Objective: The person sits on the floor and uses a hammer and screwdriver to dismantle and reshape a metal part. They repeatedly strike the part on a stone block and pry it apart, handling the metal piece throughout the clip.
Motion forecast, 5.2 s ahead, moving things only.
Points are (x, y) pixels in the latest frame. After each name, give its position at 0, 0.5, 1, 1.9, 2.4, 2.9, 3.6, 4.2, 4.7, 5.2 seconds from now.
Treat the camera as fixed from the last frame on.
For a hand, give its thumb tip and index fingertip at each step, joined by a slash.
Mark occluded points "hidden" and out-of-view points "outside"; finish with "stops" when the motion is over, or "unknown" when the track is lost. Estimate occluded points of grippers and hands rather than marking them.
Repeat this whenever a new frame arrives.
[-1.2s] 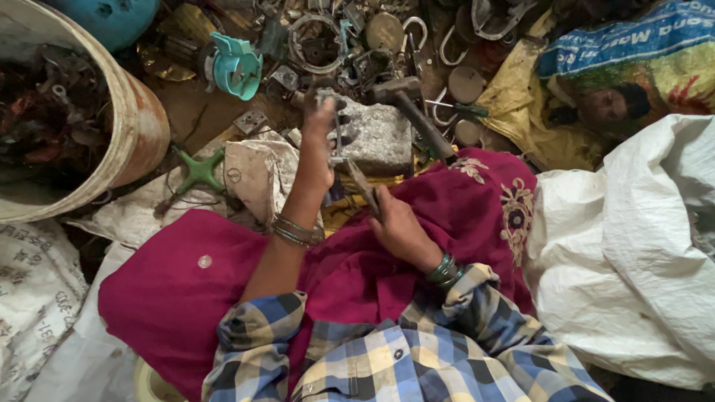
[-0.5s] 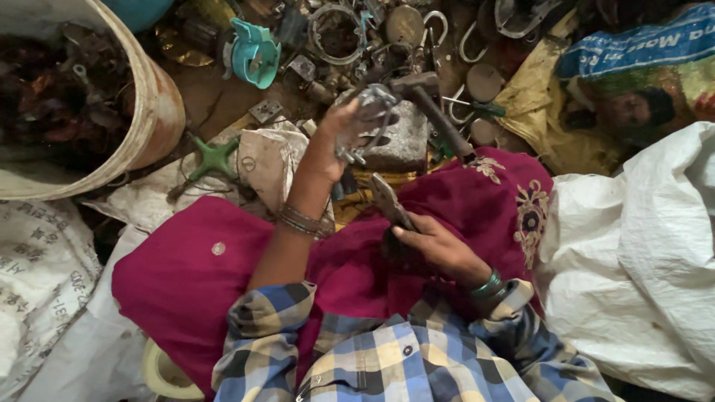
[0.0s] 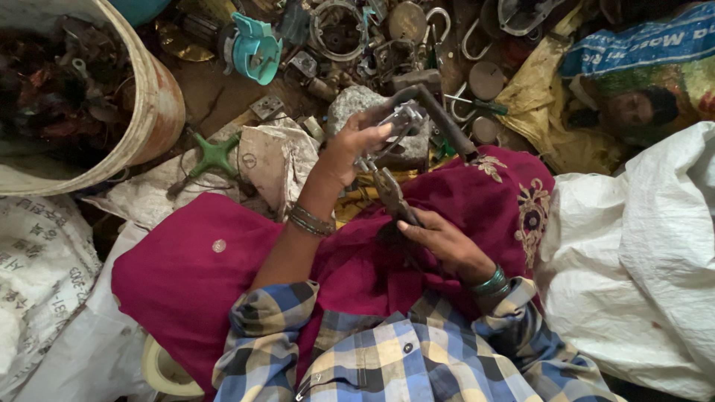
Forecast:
grey cast metal ring housing: (391, 132) (394, 136) (398, 148) (390, 142) (375, 139) (383, 146) (356, 114) (350, 118) (350, 117) (347, 131)
dark metal pliers: (397, 204) (395, 205) (393, 209) (388, 201) (381, 195) (380, 198) (384, 180) (382, 177) (379, 179) (376, 172)
left hand: (390, 132)/(406, 108) (393, 144)/(397, 118) (401, 163)/(425, 127) (410, 155)/(411, 124) (405, 141)/(401, 116) (411, 136)/(407, 118) (378, 95)/(338, 61) (362, 96)/(342, 76) (373, 100)/(346, 81) (326, 89)/(335, 90)
right hand: (401, 229)/(385, 214) (402, 229)/(393, 231) (394, 231)/(402, 240) (387, 225)/(384, 225) (383, 217)/(379, 206) (377, 206)/(382, 196) (376, 196)/(365, 192) (373, 193)/(364, 179) (371, 192)/(368, 191) (375, 188)/(381, 184)

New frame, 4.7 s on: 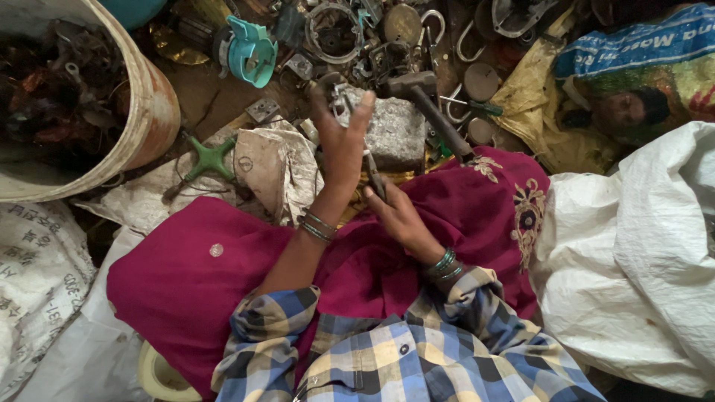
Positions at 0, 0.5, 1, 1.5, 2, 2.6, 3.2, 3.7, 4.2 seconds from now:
grey cast metal ring housing: (346, 117) (343, 131) (365, 118) (369, 143) (405, 130) (393, 137) (356, 15) (356, 15) (347, 16)
dark metal pliers: (375, 179) (372, 173) (394, 170) (390, 155) (430, 134) (412, 134) (379, 160) (378, 150) hidden
left hand: (369, 100)/(342, 81) (322, 90)/(331, 91) (394, 126)/(362, 69) (363, 98)/(380, 132) (428, 182)/(408, 83) (382, 112)/(380, 101) (365, 126)/(348, 105) (330, 88)/(319, 79) (322, 70)/(310, 62)
right hand: (368, 192)/(365, 191) (371, 188)/(378, 184) (384, 183)/(381, 183) (391, 167)/(397, 159) (421, 155)/(412, 137) (413, 158)/(414, 144) (378, 176)/(387, 166) (371, 150)/(382, 140) (357, 37)/(363, 28)

